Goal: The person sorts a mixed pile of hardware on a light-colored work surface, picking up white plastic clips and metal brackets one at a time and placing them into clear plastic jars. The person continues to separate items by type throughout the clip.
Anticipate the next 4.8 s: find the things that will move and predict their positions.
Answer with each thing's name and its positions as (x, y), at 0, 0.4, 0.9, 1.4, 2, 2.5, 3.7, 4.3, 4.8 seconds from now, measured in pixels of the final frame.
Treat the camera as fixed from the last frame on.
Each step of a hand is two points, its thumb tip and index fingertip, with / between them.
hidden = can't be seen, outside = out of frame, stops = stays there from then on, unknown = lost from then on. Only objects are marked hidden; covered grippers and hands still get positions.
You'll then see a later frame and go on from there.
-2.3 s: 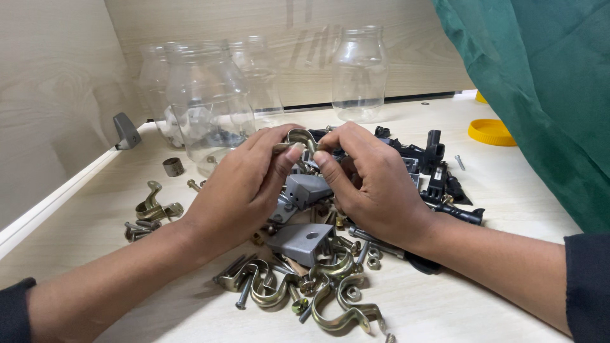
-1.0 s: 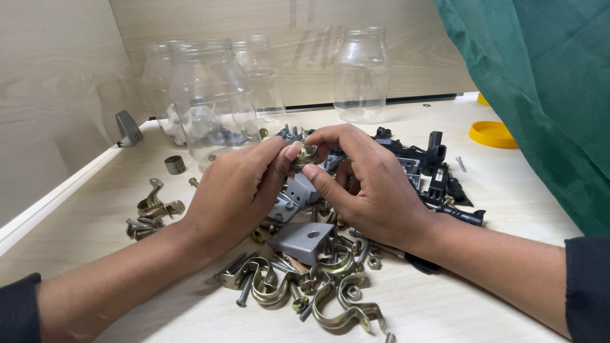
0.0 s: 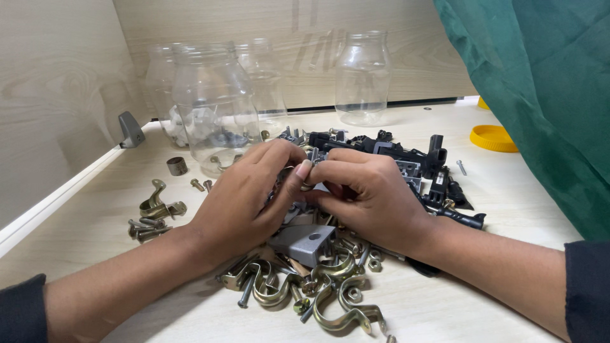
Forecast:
large clear plastic jar: (215, 108) (215, 108) (215, 108) (213, 109) (220, 102) (271, 119) (224, 115) stops
brass pipe clamp: (307, 173) (307, 150) (306, 151) (303, 155) (308, 151) (332, 125) (250, 173) (250, 172) hidden
left hand: (304, 171)/(298, 167) (290, 158)/(291, 151) (261, 132)/(182, 80) (251, 128)/(165, 95) (259, 143)/(167, 84) (276, 169)/(228, 81) (260, 137)/(186, 109) (260, 136)/(171, 97) (268, 146)/(227, 87)
right hand: (312, 197)/(305, 181) (310, 175)/(309, 164) (310, 172)/(311, 167) (308, 176)/(311, 166) (319, 161)/(319, 158) (336, 136)/(330, 124) (323, 157)/(316, 131) (323, 162)/(315, 142) (323, 166)/(316, 146)

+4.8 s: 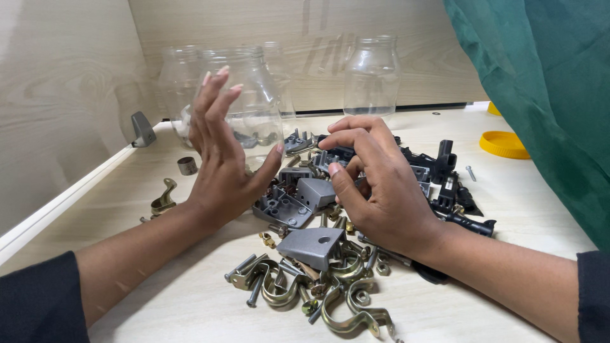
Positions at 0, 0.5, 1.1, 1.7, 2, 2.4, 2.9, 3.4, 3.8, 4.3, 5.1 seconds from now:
brass pipe clamp: hidden hidden hidden hidden (305, 133) (318, 153) (308, 146) (317, 153) (320, 160) (318, 154) (322, 163)
left hand: (279, 147)/(240, 88) (304, 166)/(306, 132) (317, 176)/(311, 167) (317, 175)/(311, 151) (303, 164)/(302, 138) (315, 167)/(310, 139) (302, 151)/(305, 135) (318, 168)/(316, 135) (311, 156)/(306, 144) (325, 171)/(311, 137) (313, 177)/(313, 153)
right hand: (334, 168)/(327, 148) (335, 172)/(332, 156) (324, 159)/(323, 159) (319, 160)/(313, 141) (308, 146)/(306, 129) (326, 159)/(325, 140) (317, 173)/(320, 160) (333, 153)/(336, 141) (324, 173)/(321, 151) (333, 151)/(328, 149) (345, 161)/(323, 146)

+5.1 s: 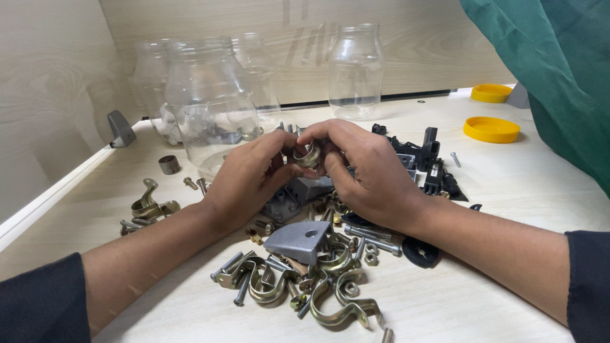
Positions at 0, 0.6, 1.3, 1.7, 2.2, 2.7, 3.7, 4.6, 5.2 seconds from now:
large clear plastic jar: (213, 107) (213, 107) (213, 107) (213, 107) (213, 107) (213, 107) (218, 106) (286, 104) (296, 108)
brass pipe clamp: hidden hidden hidden hidden hidden hidden (248, 160) (282, 138) (272, 138)
brass pipe clamp: (306, 155) (300, 156) (307, 141) (306, 144) (299, 142) (293, 157) (287, 153) (332, 95) (285, 137)
left hand: (298, 170)/(297, 146) (284, 160)/(291, 149) (294, 149)/(291, 138) (296, 150)/(287, 149) (287, 137)/(277, 133) (281, 134)/(277, 139) (257, 124)/(162, 96) (282, 159)/(249, 70) (284, 160)/(249, 72)
right hand: (329, 153)/(305, 138) (292, 186)/(289, 148) (299, 153)/(306, 128) (305, 154)/(298, 125) (302, 162)/(295, 117) (294, 179)/(302, 155) (295, 180)/(296, 160) (340, 117)/(338, 102) (330, 125)/(321, 135)

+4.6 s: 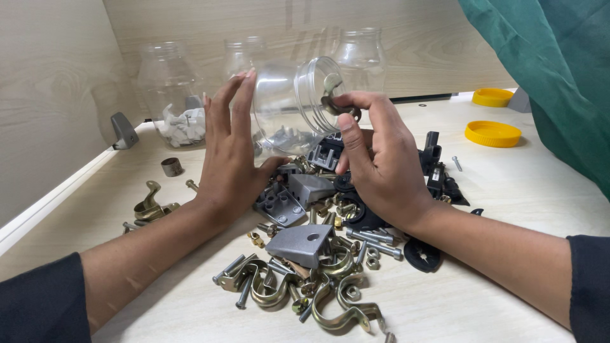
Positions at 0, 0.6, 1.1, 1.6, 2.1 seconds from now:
large clear plastic jar: (289, 107) (298, 110) (259, 92) (237, 105) (236, 104)
brass pipe clamp: (284, 141) (275, 141) (266, 154) (260, 164) (260, 164)
brass pipe clamp: (335, 98) (288, 140) (279, 148) (272, 155) (271, 155)
left hand: (284, 161)/(252, 73) (286, 162)/(252, 75) (292, 147)/(208, 76) (273, 131)/(182, 97) (268, 129)/(178, 88)
right hand: (342, 120)/(340, 105) (333, 127)/(323, 137) (335, 135)/(324, 124) (328, 150)/(320, 144) (310, 173)/(296, 149)

